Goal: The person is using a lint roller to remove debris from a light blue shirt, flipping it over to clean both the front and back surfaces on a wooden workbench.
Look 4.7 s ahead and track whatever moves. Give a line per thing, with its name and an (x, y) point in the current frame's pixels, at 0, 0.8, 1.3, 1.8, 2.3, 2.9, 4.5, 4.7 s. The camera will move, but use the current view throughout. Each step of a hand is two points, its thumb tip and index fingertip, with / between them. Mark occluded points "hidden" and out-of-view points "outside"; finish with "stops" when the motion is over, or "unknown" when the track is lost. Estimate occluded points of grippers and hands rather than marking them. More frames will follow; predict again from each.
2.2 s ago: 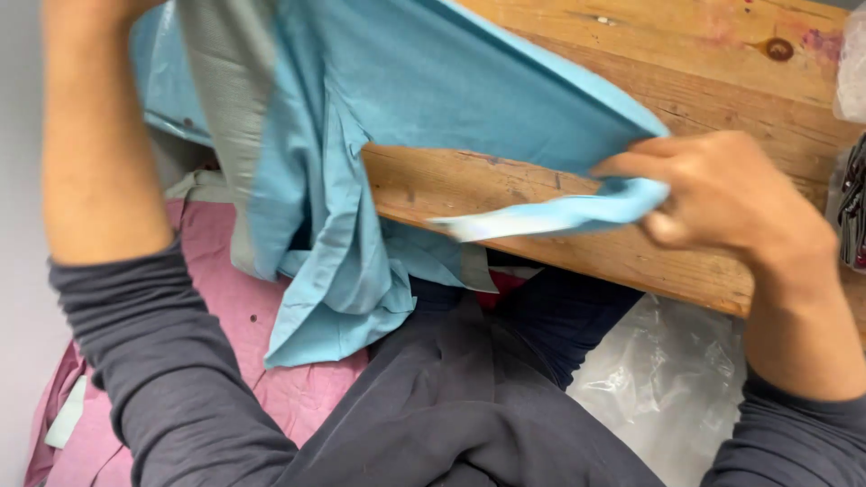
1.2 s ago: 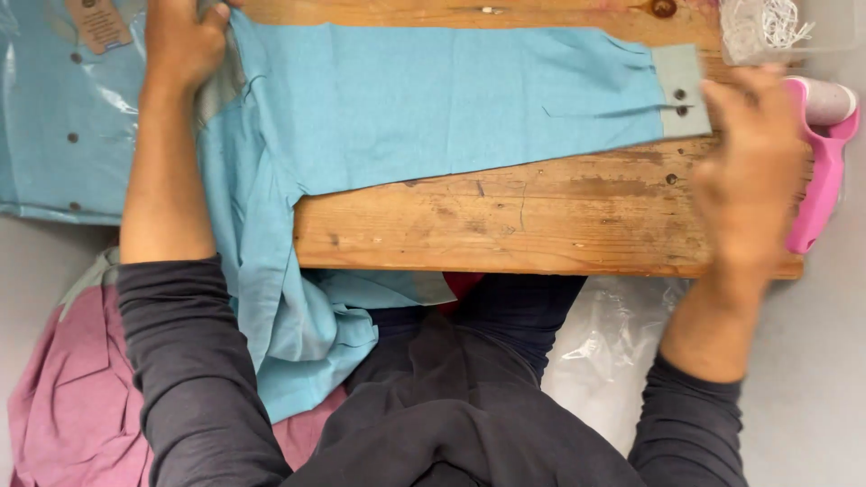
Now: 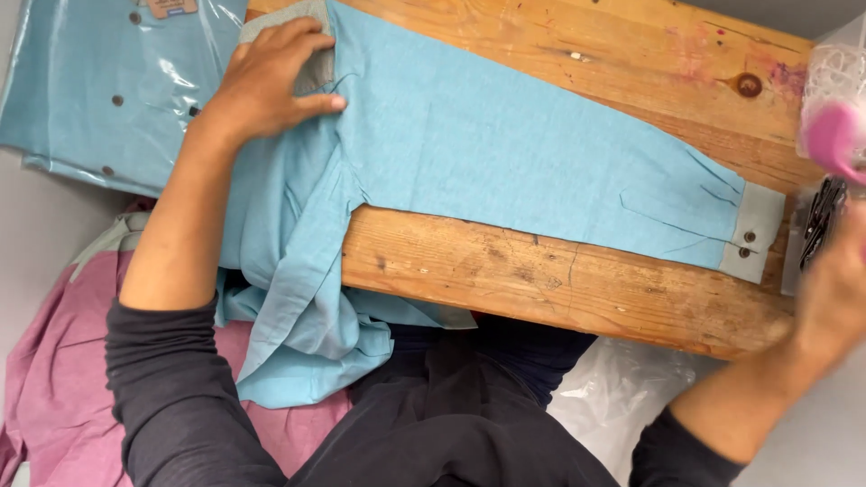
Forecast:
pink lint roller: (842, 152) (727, 187) (416, 135) (722, 180) (470, 84) (515, 122) (727, 162) (461, 112)
left hand: (340, 106)/(331, 44) (320, 118)/(332, 29) (341, 152)/(347, 16) (345, 110)/(337, 35) (331, 106)/(344, 15) (336, 109)/(346, 16) (338, 117)/(334, 40) (337, 115)/(344, 25)
right hand: (857, 201)/(832, 225) (759, 196)/(758, 182) (458, 136)/(450, 122) (758, 187)/(747, 167) (544, 88)/(546, 71) (556, 127)/(550, 108) (766, 163)/(756, 119) (526, 126)/(513, 99)

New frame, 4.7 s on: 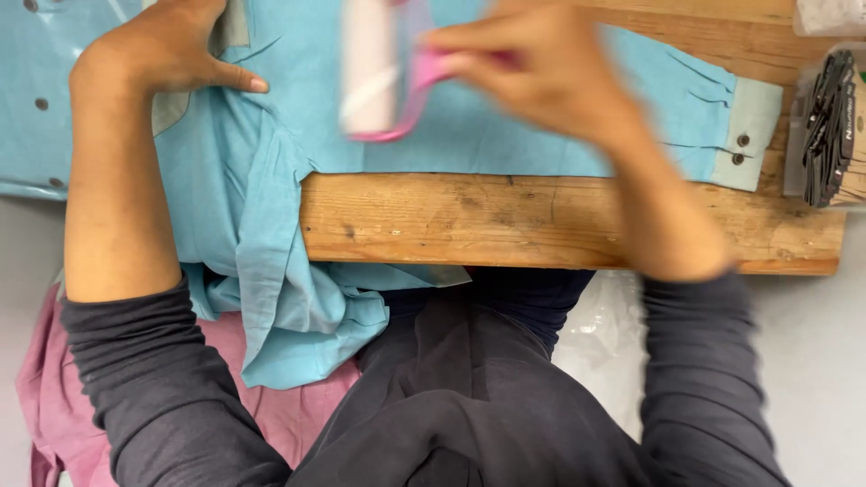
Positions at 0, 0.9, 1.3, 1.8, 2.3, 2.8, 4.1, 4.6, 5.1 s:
pink lint roller: (395, 68) (348, 35) (424, 24) (563, 45) (656, 60) (502, 73) (381, 125) (166, 0) (467, 137)
left hand: (264, 93)/outside (269, 91)/(239, 9) (262, 91)/outside (265, 93)/outside (252, 90)/outside (249, 86)/outside (259, 85)/(210, 15) (261, 90)/(225, 4) (257, 87)/outside
right hand: (469, 71)/(451, 42) (437, 19)/(425, 10) (480, 30)/(464, 2) unknown

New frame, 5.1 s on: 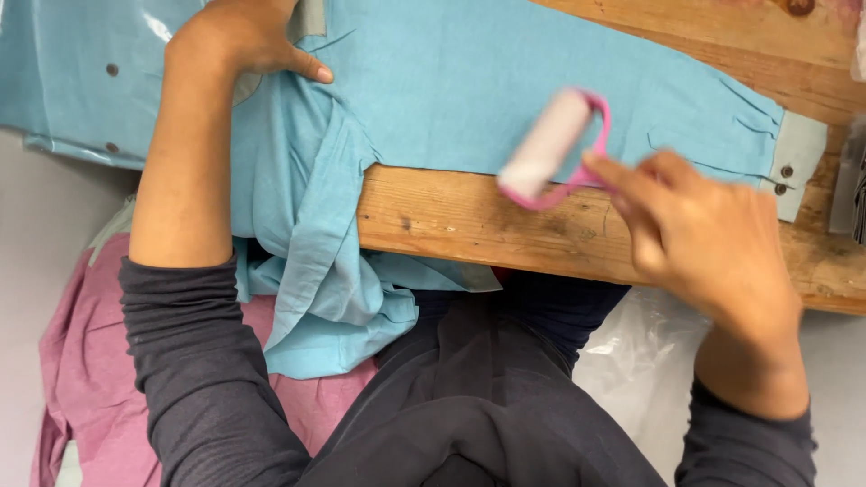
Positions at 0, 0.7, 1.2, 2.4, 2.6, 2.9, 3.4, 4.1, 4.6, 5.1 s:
light blue shirt with gray trim: (368, 135) (368, 129) (366, 153) (544, 320) (531, 321) (520, 318) (571, 334) (578, 326) (590, 323) (684, 208)
pink lint roller: (562, 154) (765, 177) hidden hidden outside stops
left hand: (329, 85)/outside (304, 11)/outside (273, 71)/(248, 69) (383, 319)/(378, 299) (401, 327)/(396, 317) (453, 328)/(444, 324) (579, 295)/(581, 282) (481, 363)/(471, 334) (402, 347)/(441, 300) (308, 35)/outside
right hand: (610, 186)/(586, 154) (783, 213)/(782, 175) unknown

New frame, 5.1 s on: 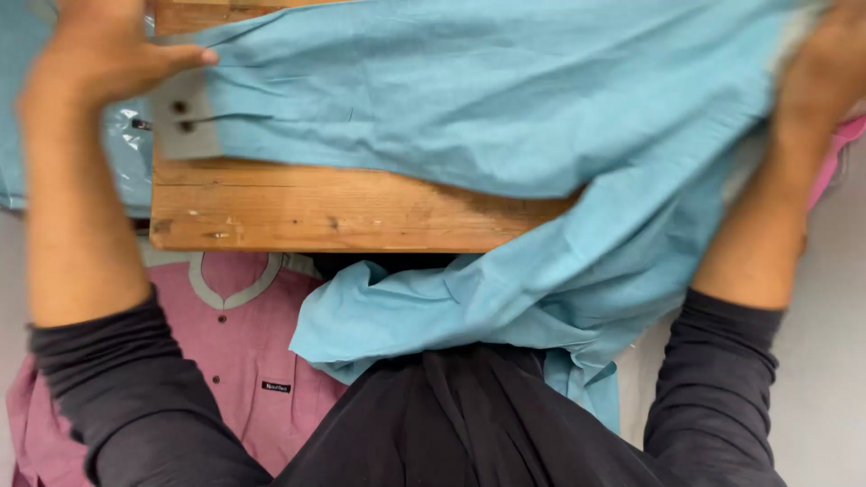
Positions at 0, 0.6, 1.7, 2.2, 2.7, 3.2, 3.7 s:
light blue shirt with gray trim: (595, 169) (557, 167) hidden (561, 161) stops
pink lint roller: (839, 149) (839, 149) outside (372, 63) (454, 31) (464, 19) (426, 3)
left hand: (211, 59)/outside (502, 300)/(518, 277) unknown
right hand: outside/(830, 28) (551, 190)/(577, 112) outside (433, 109)/(443, 96) (515, 66)/(523, 34) (493, 60)/(507, 50) (474, 23)/(491, 18)

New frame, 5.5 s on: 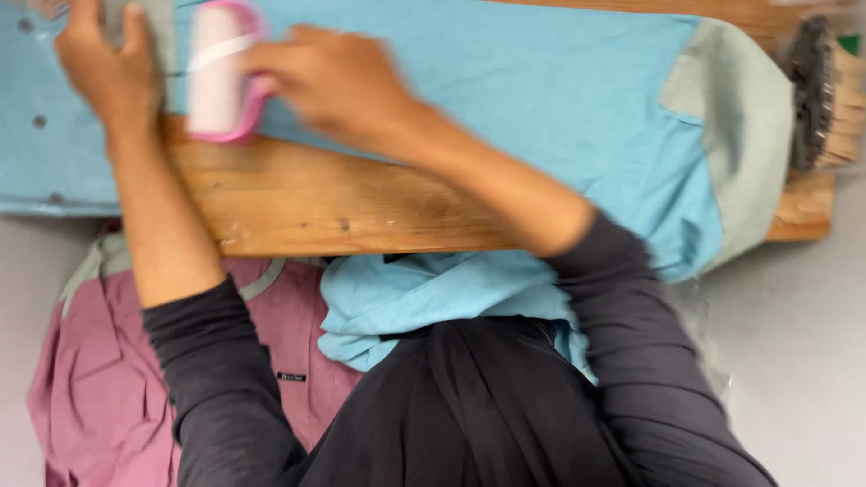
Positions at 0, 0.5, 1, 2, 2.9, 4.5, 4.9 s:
pink lint roller: (233, 73) (575, 116) (261, 27) (591, 49) (607, 39) (219, 80) (583, 151)
left hand: (128, 11)/(116, 20) (111, 8)/(102, 23) (128, 16)/(113, 35) (112, 23)/(93, 41) (109, 20)/(89, 42) (114, 17)/(104, 16) unknown
right hand: (274, 90)/(251, 75) (608, 126)/(593, 106) (302, 13)/outside (643, 50)/(641, 34) (652, 33)/(639, 21) (257, 92)/(234, 75) (622, 167)/(604, 140)

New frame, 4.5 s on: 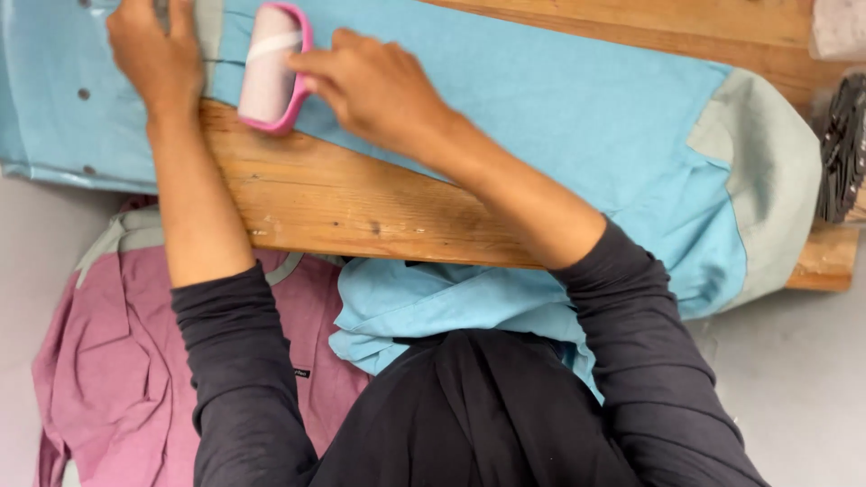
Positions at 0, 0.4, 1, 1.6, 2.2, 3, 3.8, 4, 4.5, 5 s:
pink lint roller: (279, 70) (621, 177) (370, 40) (551, 43) (631, 72) (658, 79) (468, 62) (650, 113) (300, 95) (668, 183)
right hand: (314, 85)/(292, 67) (659, 197)/(644, 168) (405, 44)/(385, 29) (595, 42)/(575, 15) (663, 85)/(654, 60) (686, 88)/(682, 64) (495, 77)/(483, 52) (683, 135)/(675, 106) (334, 102)/(307, 85) (718, 198)/(696, 176)

